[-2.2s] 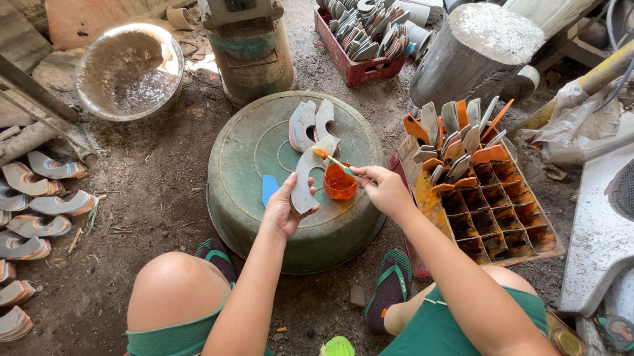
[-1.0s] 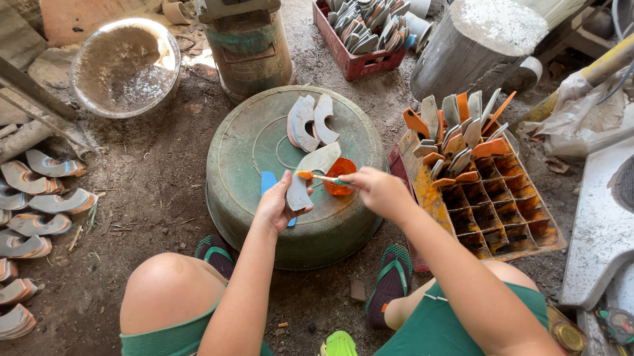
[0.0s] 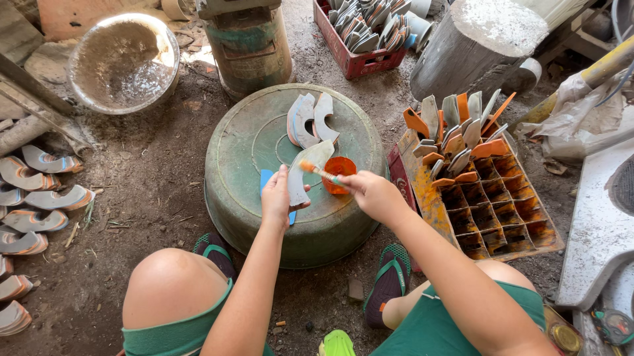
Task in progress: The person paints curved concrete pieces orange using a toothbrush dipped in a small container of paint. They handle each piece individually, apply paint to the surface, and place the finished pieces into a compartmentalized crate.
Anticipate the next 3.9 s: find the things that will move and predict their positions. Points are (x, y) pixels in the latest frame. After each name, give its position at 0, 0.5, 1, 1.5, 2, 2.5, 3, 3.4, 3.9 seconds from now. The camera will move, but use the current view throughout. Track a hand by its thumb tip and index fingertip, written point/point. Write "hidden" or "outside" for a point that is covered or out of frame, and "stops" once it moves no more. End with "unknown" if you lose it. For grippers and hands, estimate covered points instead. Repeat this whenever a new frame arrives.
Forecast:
toothbrush with green and white handle: (328, 176) (342, 172) (368, 158) (370, 157) (362, 151) (362, 172) (360, 161) (320, 179) (343, 153)
grey curved flat piece: (301, 166) (298, 167) (292, 164) (296, 164) (288, 156) (286, 158) (293, 159) (299, 160) (299, 161)
left hand: (281, 167)/(293, 170) (281, 166)/(281, 176) (274, 166)/(286, 176) (279, 166)/(290, 175) (271, 164)/(282, 173) (268, 169)/(279, 178) (275, 166)/(287, 175) stops
right hand: (352, 182)/(343, 174) (355, 168)/(354, 169) (386, 162)/(387, 168) (388, 170)/(394, 166) (383, 167)/(387, 164) (376, 184)/(382, 182) (379, 169)/(373, 177) (345, 188)/(343, 180) (358, 171)/(356, 162)

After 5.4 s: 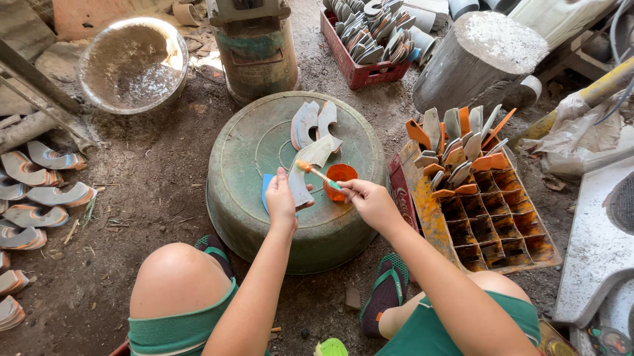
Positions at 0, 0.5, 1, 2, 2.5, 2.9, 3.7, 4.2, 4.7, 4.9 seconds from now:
toothbrush with green and white handle: (326, 179) (347, 155) (365, 136) (352, 135) (357, 132) (355, 133) (337, 149) (364, 170) (358, 173) (380, 177)
grey curved flat piece: (304, 162) (331, 162) (335, 143) (344, 165) (351, 163) (349, 165) (307, 148) (304, 154) (302, 152) (307, 149)
left hand: (280, 168)/(295, 175) (332, 185)/(327, 180) (348, 180)/(337, 167) (316, 179)/(331, 141) (321, 185)/(331, 139) (321, 185)/(326, 148) (303, 177)/(290, 150) (295, 182)/(281, 159) (293, 185)/(280, 162) (302, 181)/(284, 158)
right hand: (345, 191)/(340, 184) (337, 181)/(335, 180) (351, 168)/(348, 163) (365, 156)/(349, 160) (365, 155)/(358, 162) (365, 154)/(358, 164) (352, 168)/(353, 160) (376, 177)/(382, 169) (372, 174)/(380, 176) (395, 179)/(393, 184)

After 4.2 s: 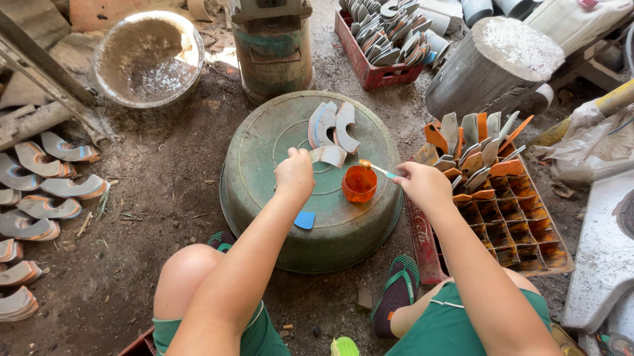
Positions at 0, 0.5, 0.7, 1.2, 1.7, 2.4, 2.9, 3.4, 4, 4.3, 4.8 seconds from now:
toothbrush with green and white handle: (383, 172) (376, 174) (399, 179) (359, 171) (347, 171) (367, 160) (362, 185) (396, 159) (402, 152) (384, 181) (398, 164)
grey curved flat piece: (322, 154) (322, 153) (326, 150) (340, 149) (339, 151) (334, 153) (325, 146) (328, 141) (328, 138) stops
left hand: (313, 183)/(299, 159) (312, 185)/(298, 162) (319, 181)/(303, 158) (331, 180)/(315, 157) (330, 179)/(316, 156) (320, 178)/(312, 155) (311, 172)/(302, 152) (316, 171)/(305, 150) stops
right hand: (396, 179)/(401, 171) (390, 176)/(397, 178) (415, 182)/(412, 187) (367, 188)/(371, 184) (358, 187)/(362, 186) (384, 171)/(381, 167) (376, 177)/(377, 179) (411, 166)/(411, 160) (421, 165)/(422, 158) (396, 184)/(399, 183) (414, 169)/(408, 172)

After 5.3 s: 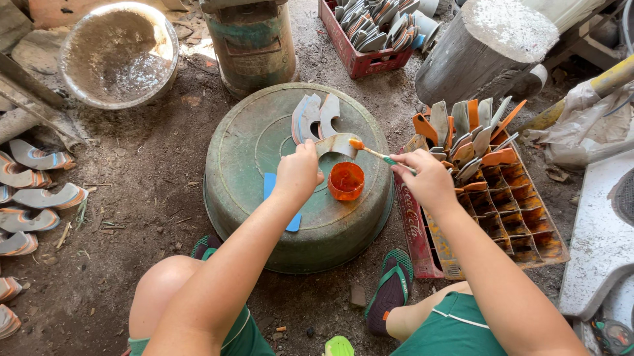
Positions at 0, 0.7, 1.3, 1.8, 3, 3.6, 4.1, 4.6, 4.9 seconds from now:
toothbrush with green and white handle: (380, 156) (379, 152) (365, 156) (383, 159) (346, 142) (330, 155) (326, 157) (326, 153) (336, 144)
grey curved flat piece: (329, 144) (324, 142) (326, 140) (314, 138) (319, 136) (314, 132) (311, 131) (310, 129) (316, 132)
left hand: (319, 176)/(306, 149) (312, 173)/(299, 152) (317, 173)/(302, 150) (302, 170)/(289, 142) (316, 166)/(299, 146) (310, 163)/(292, 147) stops
right hand: (392, 170)/(392, 159) (390, 168)/(391, 156) (382, 171)/(379, 161) (402, 172)/(393, 171) (357, 161)/(358, 154) (343, 171)/(345, 166) (339, 172)/(341, 166) (340, 169)/(340, 162) (351, 157)/(350, 152)

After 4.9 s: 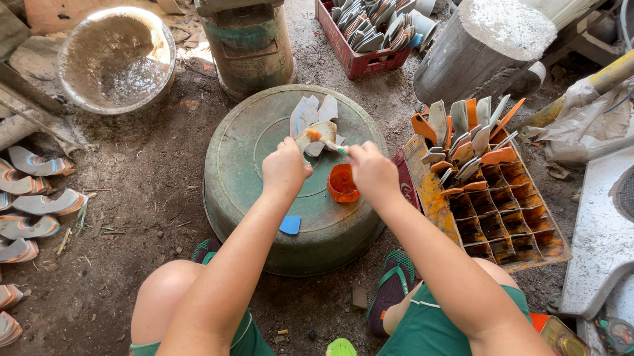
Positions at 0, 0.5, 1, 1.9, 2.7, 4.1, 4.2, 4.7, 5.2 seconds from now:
toothbrush with green and white handle: (334, 145) (345, 137) (347, 144) (371, 155) (362, 180) (377, 185) (378, 167) (382, 154) (388, 155)
grey curved flat piece: (313, 133) (311, 131) (291, 132) (317, 195) (324, 196) (333, 206) stops
left hand: (307, 167)/(290, 151) (308, 165)/(289, 149) (301, 161)/(276, 152) (296, 193)/(331, 192) (300, 194)/(335, 199) (310, 201)/(345, 211) stops
right hand: (348, 157)/(348, 153) (356, 153)/(358, 146) (360, 157)/(357, 148) (391, 158)/(386, 156) (382, 173)/(375, 170) (396, 172)/(387, 172) (396, 162)/(388, 161) (404, 154)/(393, 147) (409, 156)/(400, 150)

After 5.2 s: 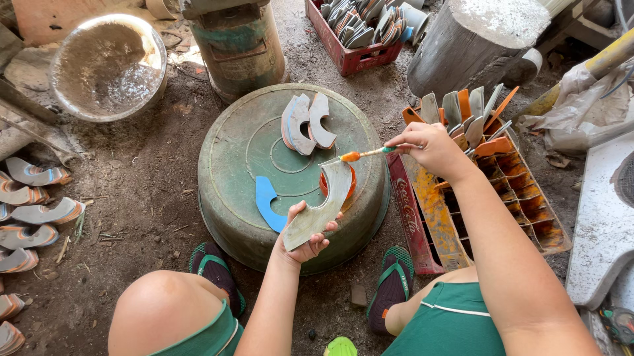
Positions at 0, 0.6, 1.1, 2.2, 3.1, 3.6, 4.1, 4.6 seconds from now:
toothbrush with green and white handle: (374, 152) (355, 183) (354, 181) (349, 173) (344, 183) (361, 180) hidden hidden
grey curved flat piece: (327, 208) (310, 199) (310, 199) (317, 199) (304, 129) hidden hidden hidden
left hand: (300, 202)/(337, 213) (284, 200)/(323, 204) (286, 199)/(325, 202) (292, 198)/(327, 200) (297, 171)/(268, 122) outside (452, 157)/(521, 116) (488, 155)/(527, 146)
right hand: (398, 152)/(388, 146) (374, 181)/(367, 178) (373, 173)/(365, 168) (370, 172)/(361, 168) (345, 187)/(344, 167) (420, 150)/(425, 133) (566, 190)/(572, 180) (519, 206)/(524, 200)

